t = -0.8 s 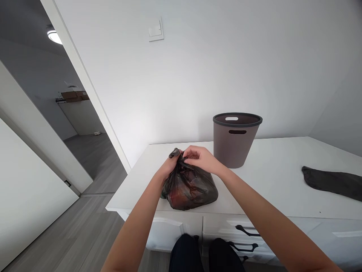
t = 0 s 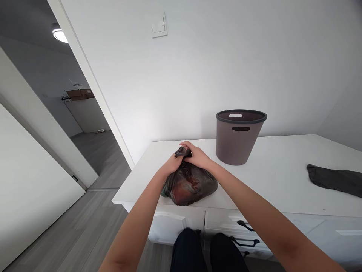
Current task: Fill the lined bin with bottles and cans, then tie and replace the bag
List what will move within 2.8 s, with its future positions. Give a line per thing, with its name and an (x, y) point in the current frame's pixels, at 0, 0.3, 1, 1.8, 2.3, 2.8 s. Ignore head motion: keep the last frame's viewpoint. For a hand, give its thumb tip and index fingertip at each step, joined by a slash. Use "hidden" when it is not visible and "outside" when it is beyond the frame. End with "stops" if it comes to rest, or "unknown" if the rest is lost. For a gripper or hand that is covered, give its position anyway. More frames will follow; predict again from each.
left hand: (188, 149)/(191, 149) (184, 150)/(187, 148) (184, 153)/(187, 155) (181, 148)/(184, 155) (172, 152)/(177, 154) (176, 148)/(187, 152)
right hand: (186, 160)/(180, 146) (189, 158)/(183, 150) (188, 157)/(184, 155) (194, 152)/(196, 150) (204, 154)/(209, 155) (201, 150)/(199, 151)

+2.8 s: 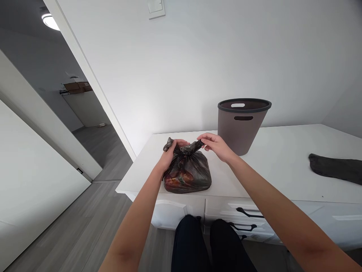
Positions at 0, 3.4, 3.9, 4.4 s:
filled translucent dark trash bag: (188, 170) (350, 133) stops
empty dark trash bag: (336, 167) (333, 161) (278, 174) (225, 185)
right hand: (200, 140)/(199, 141) outside (314, 170)/(307, 169) (253, 174)/(260, 184)

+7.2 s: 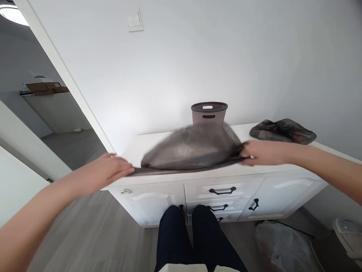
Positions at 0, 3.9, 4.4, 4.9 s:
empty dark trash bag: hidden (208, 126) (201, 117) (199, 123)

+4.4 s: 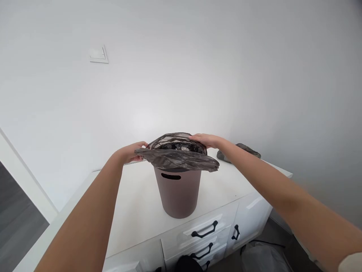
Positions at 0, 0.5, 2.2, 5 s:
filled translucent dark trash bag: (244, 151) (244, 151) (244, 151) (218, 149)
empty dark trash bag: (178, 153) (177, 160) (182, 172) (261, 160)
mauve plastic waste bin: (178, 184) (178, 184) (182, 183) (258, 164)
left hand: (150, 154)/(151, 150) (149, 149)/(147, 149) (149, 161)/(150, 151) (212, 150)/(214, 152)
right hand: (188, 138)/(189, 141) (199, 144)/(199, 141) (214, 148)/(202, 141) (258, 186)/(276, 181)

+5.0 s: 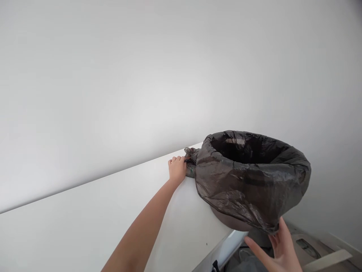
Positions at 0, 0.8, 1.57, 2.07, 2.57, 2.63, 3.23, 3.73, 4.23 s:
filled translucent dark trash bag: (191, 162) (134, 267) outside outside outside outside outside outside outside
empty dark trash bag: (252, 178) (243, 171) hidden hidden hidden hidden hidden hidden hidden
mauve plastic waste bin: (249, 189) (236, 181) (241, 234) stops
left hand: (184, 162)/(187, 163) outside outside unknown
right hand: (252, 233)/(273, 212) (227, 212)/(247, 187) outside outside outside outside outside outside outside

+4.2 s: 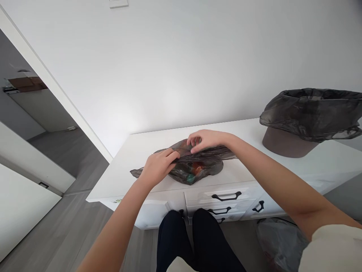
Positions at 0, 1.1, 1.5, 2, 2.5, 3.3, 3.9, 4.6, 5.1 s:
filled translucent dark trash bag: (193, 162) (186, 145) (182, 145) (186, 153) (182, 161) stops
orange drink can: hidden hidden (182, 144) (182, 144) (177, 143) (170, 142) (116, 160) (122, 178) (115, 155)
clear plastic bottle with green cap: hidden hidden hidden (193, 153) (196, 146) (200, 135) (192, 154) (148, 183) (166, 180)
left hand: (172, 161)/(177, 161) (171, 136)/(176, 129) (180, 152)/(184, 150) (185, 158)/(183, 163) unknown
right hand: (194, 151)/(192, 148) (195, 120)/(195, 119) (194, 145)/(197, 150) (201, 157)/(194, 158) (201, 163)/(186, 156) (195, 142)/(195, 128) (186, 136)/(182, 130) (136, 156)/(135, 163) (163, 155)/(161, 158)

